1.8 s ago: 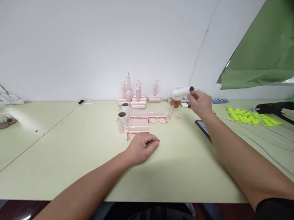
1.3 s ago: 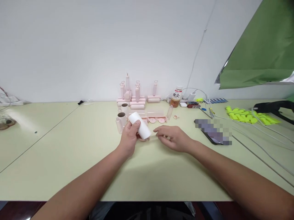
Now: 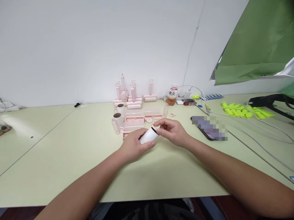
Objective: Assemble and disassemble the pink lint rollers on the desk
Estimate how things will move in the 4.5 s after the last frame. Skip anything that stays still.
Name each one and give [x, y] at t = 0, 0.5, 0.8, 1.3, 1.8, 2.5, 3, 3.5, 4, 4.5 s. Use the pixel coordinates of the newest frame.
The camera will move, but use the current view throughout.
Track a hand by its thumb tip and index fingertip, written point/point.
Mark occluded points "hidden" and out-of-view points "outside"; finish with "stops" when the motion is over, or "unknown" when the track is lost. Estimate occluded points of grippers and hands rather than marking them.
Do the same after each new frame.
white lint paper roll: [149, 136] [148, 135] [148, 135] [144, 134] [140, 134] [138, 127] [138, 125] [141, 127] [145, 132] [139, 134]
round pink end cap: [156, 128] [154, 129] [155, 129] [147, 123] [135, 120] hidden hidden hidden hidden hidden
round pink end cap: [149, 120] [149, 120] [149, 120] [149, 120] hidden hidden [157, 121] [152, 126] [152, 123] [139, 121]
left hand: [155, 143]/[153, 135] [155, 141]/[153, 134] [156, 142]/[154, 134] [150, 133]/[145, 124] [142, 124]/[136, 122] [131, 118]/[132, 122] [129, 118]/[132, 120] [134, 120]/[137, 125] [148, 133]/[146, 125] [147, 134]/[142, 121]
right hand: [156, 130]/[154, 128] [157, 131]/[154, 129] [157, 132]/[153, 129] [158, 126]/[154, 120] [150, 129]/[147, 124] [152, 136]/[151, 128] [157, 125]/[156, 123] [153, 131]/[154, 127] [155, 124]/[153, 124] [167, 113]/[165, 114]

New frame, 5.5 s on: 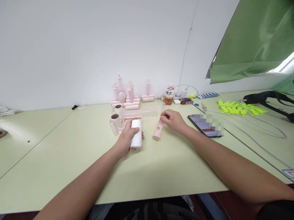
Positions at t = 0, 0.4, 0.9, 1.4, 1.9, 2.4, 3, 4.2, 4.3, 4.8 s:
white lint paper roll: [136, 133] [137, 134] [138, 134] [141, 136] [143, 139] [143, 140] [144, 144] [141, 140] [140, 139] [135, 141]
round pink end cap: hidden hidden hidden hidden hidden [148, 131] [148, 142] hidden hidden hidden
pink roller frame: [159, 128] [158, 136] [159, 143] [152, 144] [152, 145] [149, 148] [153, 142] [146, 137] [146, 136] [143, 142]
left hand: [140, 128]/[139, 120] [140, 127]/[139, 120] [140, 127]/[139, 119] [145, 128]/[142, 121] [147, 132]/[145, 123] [148, 146]/[151, 129] [154, 150]/[147, 147] [149, 145]/[141, 141] [149, 144]/[143, 141] [145, 132]/[141, 131]
right hand: [163, 117]/[162, 119] [156, 121]/[156, 121] [153, 128]/[157, 130] [152, 130]/[155, 132] [151, 127]/[153, 135] [153, 135]/[151, 138] [149, 150]/[153, 147] [148, 134]/[146, 130] [155, 122]/[154, 118] [161, 117]/[160, 114]

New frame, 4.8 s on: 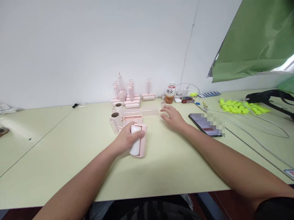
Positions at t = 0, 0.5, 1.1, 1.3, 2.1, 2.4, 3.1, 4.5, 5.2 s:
white lint paper roll: [136, 140] [128, 135] [130, 136] [131, 136] [131, 137] [128, 133] [126, 131] [124, 133] [125, 133]
pink roller frame: [143, 141] [135, 135] [137, 135] [138, 137] [140, 136] [136, 132] [134, 130] [132, 133] [133, 133]
clear pink roller handle: [163, 108] [150, 133] [149, 135] [150, 136] [155, 133] [150, 129] [146, 125] [147, 132] [145, 132]
pink hanging loop plug: [170, 113] [170, 113] [170, 113] [170, 113] [162, 119] [161, 121] [152, 141] [165, 132] [164, 132]
left hand: [145, 131]/[141, 129] [136, 122]/[136, 122] [139, 125]/[136, 120] [142, 125]/[136, 120] [135, 129]/[142, 125] [132, 124]/[138, 122] [129, 122]/[135, 119] [128, 124]/[139, 125] [131, 124]/[140, 126]
right hand: [162, 116]/[160, 112] [156, 138]/[150, 132] [153, 138]/[145, 135] [151, 139]/[145, 137] [169, 115]/[166, 110] [163, 118]/[163, 120] [152, 144]/[153, 143] [165, 119]/[156, 135] [158, 116]/[162, 132]

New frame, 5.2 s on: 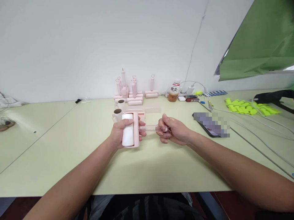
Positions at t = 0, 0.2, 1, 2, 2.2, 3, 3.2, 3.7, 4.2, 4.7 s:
white lint paper roll: [128, 130] [128, 130] [159, 115] [148, 125] [148, 124] [157, 100] [154, 100] [151, 98] [150, 99] [152, 98]
pink roller frame: [136, 130] [136, 130] [165, 119] [153, 128] [153, 129] hidden hidden hidden hidden hidden
clear pink roller handle: [150, 128] [149, 128] [170, 122] [159, 130] [158, 132] [163, 106] hidden hidden hidden hidden
pink hanging loop plug: [167, 130] hidden hidden hidden hidden [167, 110] [161, 102] hidden hidden hidden
translucent roller cover: [153, 109] [153, 109] hidden [143, 119] [148, 123] [157, 99] [153, 99] [151, 98] [150, 99] [152, 98]
left hand: [134, 121]/[143, 123] [133, 122]/[142, 121] [159, 104]/[156, 102] [143, 122]/[142, 112] [149, 128]/[148, 115] [149, 133]/[150, 129] [150, 135]/[151, 130] [153, 139]/[154, 134] [155, 141]/[156, 136] [152, 140]/[153, 137]
right hand: [162, 114]/[166, 130] [164, 126]/[160, 131] [164, 127]/[169, 127] [158, 136]/[155, 135] [156, 137]/[155, 137] [159, 105]/[160, 104] [157, 98]/[156, 99] [155, 92]/[154, 94] [150, 95]/[150, 95] [128, 101]/[123, 100]

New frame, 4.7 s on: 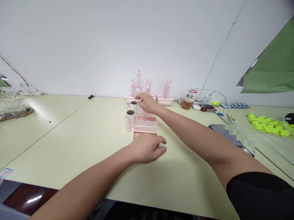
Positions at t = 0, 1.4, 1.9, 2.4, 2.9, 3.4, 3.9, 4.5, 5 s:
white lint paper roll: [131, 117] [170, 118] [179, 128] [180, 131] [179, 134] [175, 140] [171, 146] [174, 144] [173, 144]
round pink end cap: [151, 137] [151, 137] [151, 137] [151, 137] [156, 136] [162, 134] [159, 134] [164, 137] [164, 137]
right hand: [140, 103]/[135, 101] [180, 117]/[180, 119] [184, 127]/[183, 129] [183, 130]/[181, 132] [177, 135]/[176, 125] [169, 148]/[166, 138] [167, 156]/[162, 144] [167, 153]/[163, 142] [167, 152]/[164, 143]

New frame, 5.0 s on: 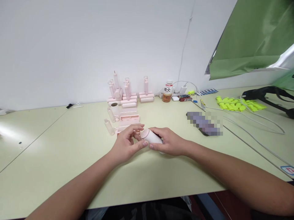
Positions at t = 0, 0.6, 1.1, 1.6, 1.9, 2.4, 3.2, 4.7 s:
white lint paper roll: [153, 138] [158, 136] [158, 137] [160, 135] [158, 131] [153, 127] [151, 141] [146, 136]
round pink end cap: [145, 133] [150, 126] [152, 126] [156, 121] hidden hidden hidden hidden
round pink end cap: hidden hidden [136, 146] [138, 134] [138, 133] [137, 127] [141, 129] hidden
pink roller frame: [130, 133] [130, 133] [130, 133] hidden hidden hidden hidden [136, 141]
left hand: [148, 142]/[144, 131] [128, 137]/[121, 146] [134, 146]/[131, 152] [139, 134]/[141, 135] [140, 133]/[132, 137] [136, 127]/[130, 133] [140, 132]/[141, 131] [137, 124]/[136, 129]
right hand: [149, 147]/[147, 139] [151, 138]/[148, 122] [152, 136]/[150, 125] [153, 130]/[154, 123] [155, 124]/[155, 118] [156, 124]/[160, 122] [152, 144]/[144, 124] [146, 138]/[148, 123]

